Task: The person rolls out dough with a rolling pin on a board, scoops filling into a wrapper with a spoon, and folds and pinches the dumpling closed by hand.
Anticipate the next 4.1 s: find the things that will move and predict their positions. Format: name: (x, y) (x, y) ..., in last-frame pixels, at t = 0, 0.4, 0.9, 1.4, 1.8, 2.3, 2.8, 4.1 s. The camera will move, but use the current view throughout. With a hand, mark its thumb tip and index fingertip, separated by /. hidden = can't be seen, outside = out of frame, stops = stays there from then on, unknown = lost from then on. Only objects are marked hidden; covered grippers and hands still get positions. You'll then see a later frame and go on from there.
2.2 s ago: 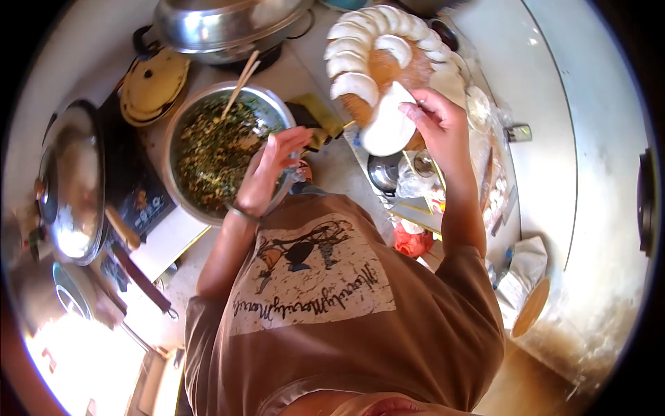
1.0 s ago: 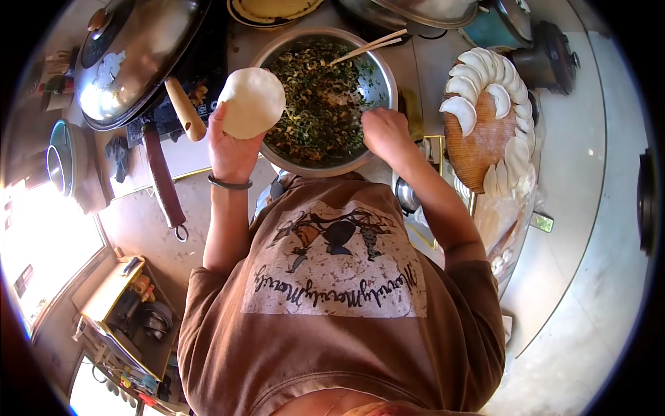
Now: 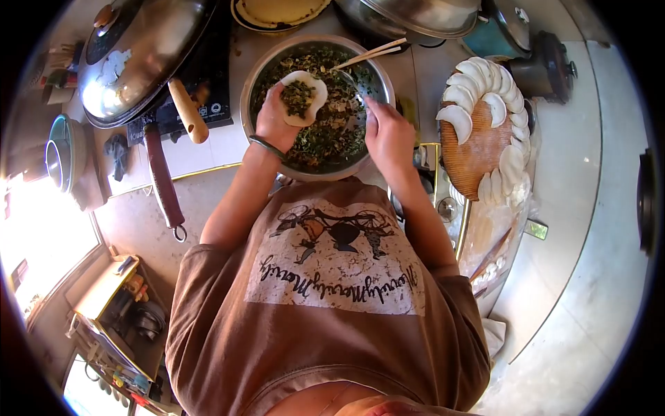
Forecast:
round white dumpling wrapper: (300, 99) (264, 103) (311, 107) (318, 101) (275, 103) (303, 107) (329, 97) (317, 112)
metal spoon: (355, 90) (328, 118) (344, 97) (362, 105) (329, 121) (354, 93) (345, 103) (354, 129)
left hand: (279, 85)/(299, 78) (237, 91)/(260, 82) (287, 90)/(313, 84) (291, 83)/(320, 76) (249, 88)/(276, 77) (278, 90)/(305, 82) (300, 77)/(333, 71) (316, 101)/(329, 89)
right hand: (370, 113)/(365, 99) (330, 119)/(321, 112) (365, 118)/(359, 102) (383, 121)/(379, 102) (338, 124)/(332, 120) (376, 121)/(370, 103) (361, 143)/(356, 118) (360, 136)/(361, 126)

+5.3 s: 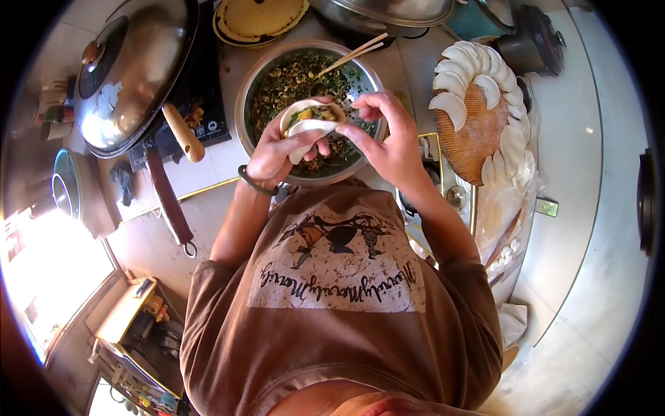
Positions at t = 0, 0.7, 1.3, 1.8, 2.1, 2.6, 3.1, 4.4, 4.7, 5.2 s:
round white dumpling wrapper: (311, 123) (318, 135) (329, 141) (335, 148) (324, 149) (324, 140) (329, 135) (335, 137) (336, 137) (325, 137)
left hand: (315, 136)/(325, 102) (327, 146)/(335, 113) (334, 155)/(340, 116) (342, 161)/(348, 121) (337, 158)/(343, 129) (327, 154)/(335, 121) (339, 148)/(343, 112) (345, 158)/(352, 112) (345, 159)/(348, 111) (334, 155)/(335, 113)
right hand: (341, 127)/(357, 103) (341, 142)/(348, 130) (359, 147)/(364, 139) (355, 161)/(363, 136) (349, 156)/(357, 139) (354, 147)/(360, 128) (361, 140)/(366, 126) (359, 141)/(367, 121) (363, 136)/(369, 120) (362, 122)/(364, 109)

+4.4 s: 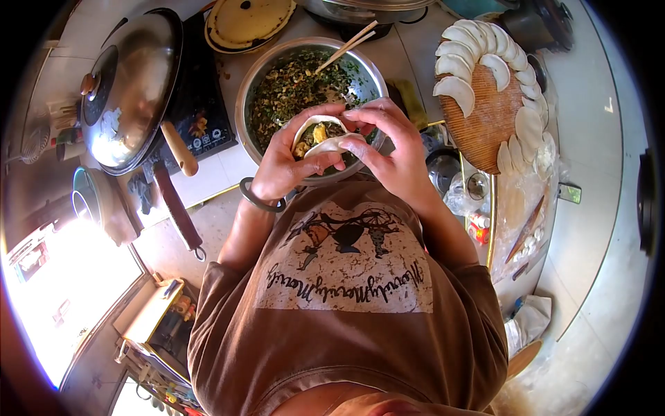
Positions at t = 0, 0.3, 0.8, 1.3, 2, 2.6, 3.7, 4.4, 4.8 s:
left hand: (335, 159)/(338, 109) (335, 159)/(336, 109) (323, 156)/(322, 112) (330, 157)/(330, 115) (333, 158)/(337, 122) (337, 163)/(343, 100) (344, 155)/(343, 113) (345, 152)/(345, 116) (344, 153)/(346, 119)
right hand: (347, 140)/(351, 118) (350, 134)/(354, 117) (351, 119)/(352, 105) (337, 138)/(339, 125) (332, 141)/(335, 123) (350, 135)/(352, 125) (351, 140)/(352, 118) (347, 136)/(350, 121) (346, 136)/(349, 120)

